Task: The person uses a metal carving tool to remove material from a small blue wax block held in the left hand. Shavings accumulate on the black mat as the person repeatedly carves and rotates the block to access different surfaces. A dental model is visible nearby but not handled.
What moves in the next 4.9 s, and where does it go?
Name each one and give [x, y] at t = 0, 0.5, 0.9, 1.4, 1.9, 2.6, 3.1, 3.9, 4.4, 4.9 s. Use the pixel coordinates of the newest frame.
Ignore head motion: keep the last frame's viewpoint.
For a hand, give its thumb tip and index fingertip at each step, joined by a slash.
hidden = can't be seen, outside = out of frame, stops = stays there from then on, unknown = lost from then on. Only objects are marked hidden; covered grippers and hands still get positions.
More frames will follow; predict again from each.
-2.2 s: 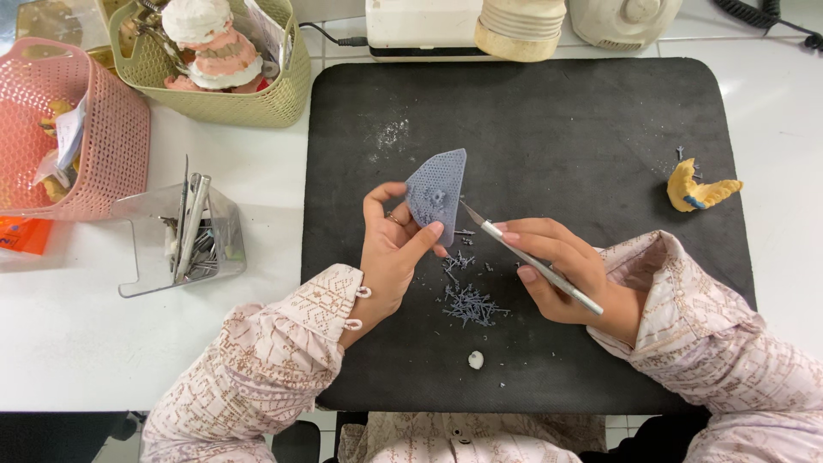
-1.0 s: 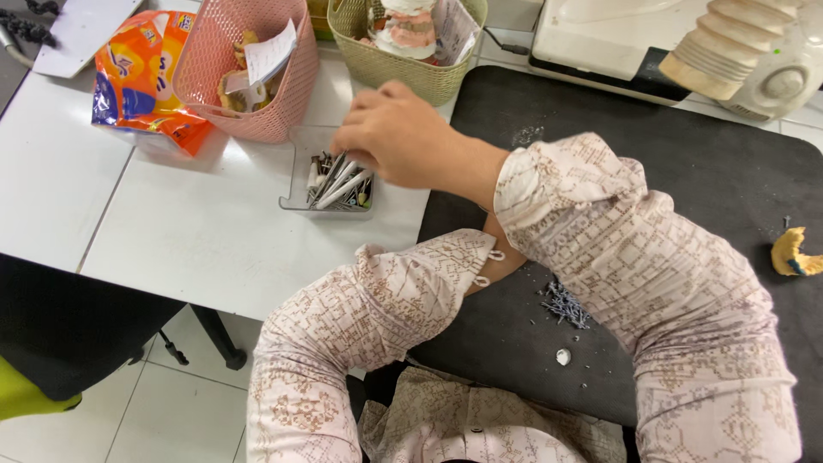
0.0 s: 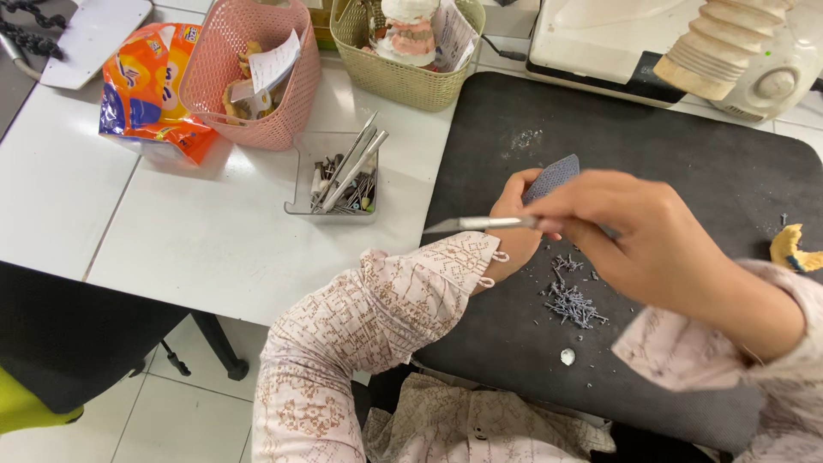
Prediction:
blue-gray textured wax block: [554, 177] [556, 192] [549, 195] [555, 203] [564, 214] [570, 226] [571, 225] [567, 228] stops
silver metal carving knife: [514, 223] [540, 257] [630, 206] [682, 202] [667, 225] [660, 241] [663, 239] [655, 243] stops
left hand: [551, 201]/[546, 179] [552, 198]/[548, 179] [544, 200]/[536, 182] [555, 214]/[554, 189] [564, 225]/[572, 210] [567, 232]/[582, 230] [559, 216]/[580, 228] [556, 218]/[578, 231] stops
right hand: [553, 223]/[528, 209] [578, 264]/[557, 245] [641, 251]/[651, 220] [695, 207]/[680, 199] [658, 222]/[662, 217] [641, 232]/[646, 228] [643, 232]/[647, 226] [634, 233]/[637, 230] [630, 233]/[635, 228] [627, 229]/[631, 228]

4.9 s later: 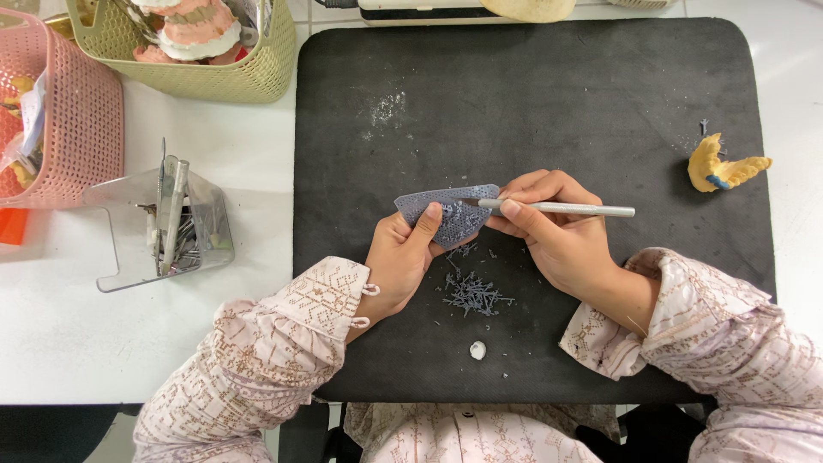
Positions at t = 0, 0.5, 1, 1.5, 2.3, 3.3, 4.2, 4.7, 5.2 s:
blue-gray textured wax block: [450, 213] [449, 213] [452, 209] [451, 209] [444, 221] [443, 229] stops
silver metal carving knife: [547, 207] [544, 204] [555, 200] [557, 198] [560, 179] [550, 181] [564, 179] [561, 183] [555, 179]
right hand: [514, 204]/[518, 203] [512, 204]/[515, 200] [526, 199]/[533, 192] [534, 193]/[537, 190] [544, 180]/[532, 180] [528, 192]/[520, 191] [544, 184]/[533, 184] [537, 187]/[528, 188] [527, 191]/[519, 193]

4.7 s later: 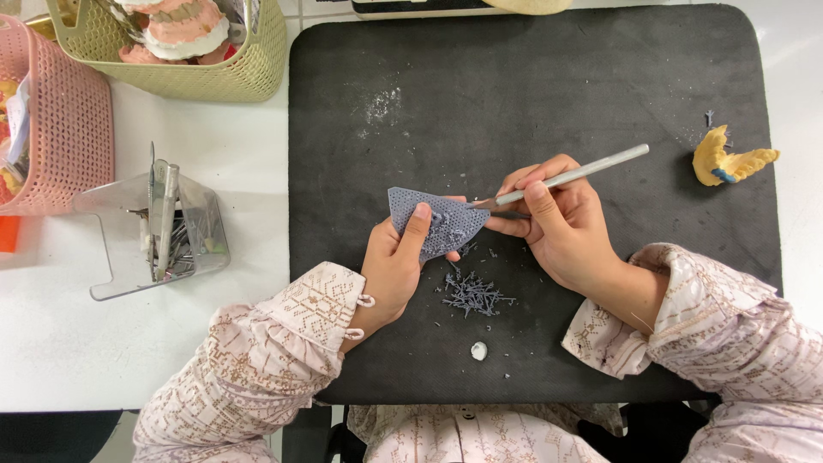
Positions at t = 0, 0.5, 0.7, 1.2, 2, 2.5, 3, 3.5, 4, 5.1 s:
blue-gray textured wax block: [436, 223] [437, 226] [437, 227] [438, 225] [434, 217] [447, 218] [446, 205] [453, 201] [452, 206] [453, 212]
silver metal carving knife: [561, 179] [554, 175] [548, 177] [550, 174] [561, 177] [546, 194] [543, 196] [544, 187] stops
left hand: [424, 206]/[460, 207] [427, 208]/[462, 220] [430, 209]/[462, 225] [428, 208]/[462, 218] [422, 205]/[454, 190] [427, 210]/[447, 207] [420, 201]/[447, 191] [433, 210]/[450, 189] [434, 213]/[457, 201] [435, 216]/[455, 208]
right hand: [535, 183]/[526, 184] [525, 188]/[517, 189] [518, 190]/[511, 193] [528, 184]/[516, 187] [538, 185]/[526, 182] [523, 198]/[514, 194] [524, 195]/[513, 189] [530, 186]/[519, 182] [526, 186]/[512, 186] [519, 186]/[506, 186]

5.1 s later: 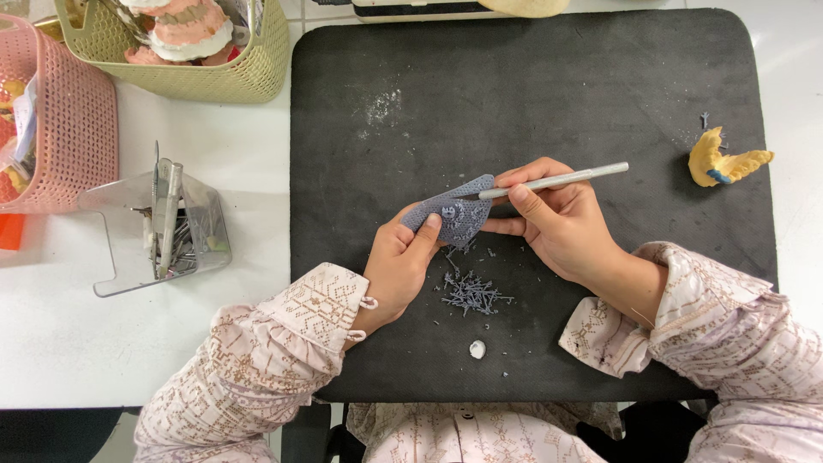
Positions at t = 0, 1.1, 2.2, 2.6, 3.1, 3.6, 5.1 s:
blue-gray textured wax block: [453, 212] [449, 212] [442, 206] [445, 205] [444, 211] [441, 222] [457, 243]
silver metal carving knife: [540, 184] [543, 194] [530, 227] [546, 192] [563, 180] [562, 178] [526, 225]
left hand: [435, 216]/[454, 208] [431, 213]/[450, 205] [426, 210]/[444, 213] [426, 212]/[448, 203] [432, 211]/[446, 196] [432, 208]/[460, 204] [466, 248]/[484, 216]
right hand: [519, 186]/[505, 186] [504, 196]/[500, 191] [483, 212]/[492, 207] [518, 190]/[508, 185] [542, 181]/[524, 181] [545, 180]/[521, 184] [489, 223]/[491, 212]

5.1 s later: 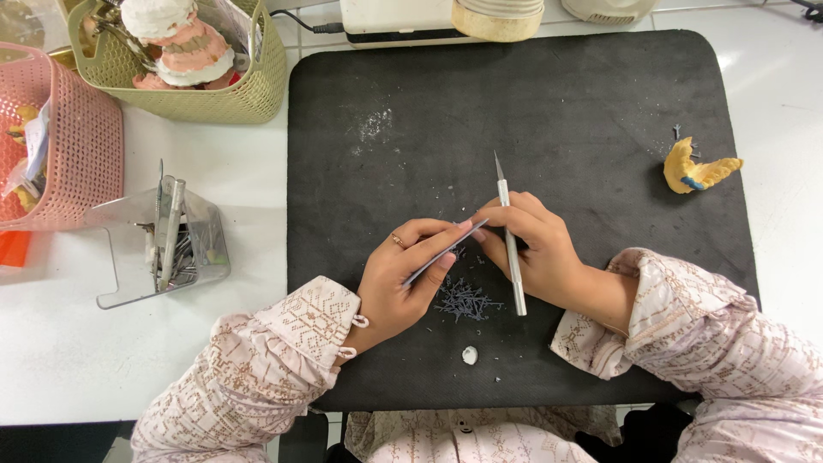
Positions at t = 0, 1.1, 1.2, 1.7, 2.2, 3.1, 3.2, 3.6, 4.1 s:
blue-gray textured wax block: [444, 253] [448, 258] [450, 258] [462, 253] [463, 248] [440, 240] [440, 240] [445, 248] [453, 252]
left hand: [452, 258]/[468, 227] [463, 266]/[471, 228] [464, 266]/[473, 231] [472, 261]/[482, 228] [467, 251]/[481, 224] [438, 238]/[460, 219] [440, 240]/[461, 219] [455, 252]/[470, 224] [462, 261]/[477, 233]

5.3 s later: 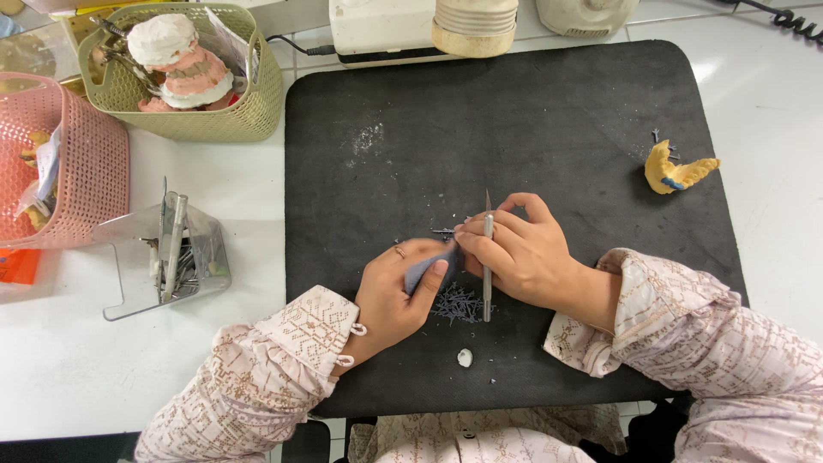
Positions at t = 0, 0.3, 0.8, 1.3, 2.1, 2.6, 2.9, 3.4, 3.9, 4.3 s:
blue-gray textured wax block: [431, 268] [433, 265] [420, 253] [417, 246] [421, 230] [422, 231] [421, 231] [422, 231] stops
silver metal carving knife: [487, 256] [501, 238] [505, 242] [527, 246] [523, 213] [521, 198] [523, 196] [519, 195] [520, 201] [520, 202]
left hand: [448, 267]/[453, 251] [440, 258]/[452, 249] [416, 242]/[441, 236] [429, 251]/[432, 220] [424, 242]/[427, 232] [426, 243]/[431, 233] [420, 238]/[432, 235] [416, 235]/[433, 228] [419, 242]/[429, 218] [421, 238]/[446, 229]
right hand: [461, 249]/[463, 237] [471, 227]/[472, 223] [481, 235]/[471, 229] [499, 238]/[486, 223] [488, 220]/[475, 205] [491, 211]/[478, 208] [494, 207]/[480, 203] [495, 204]/[478, 199] [495, 210]/[478, 203] [493, 210]/[478, 206]

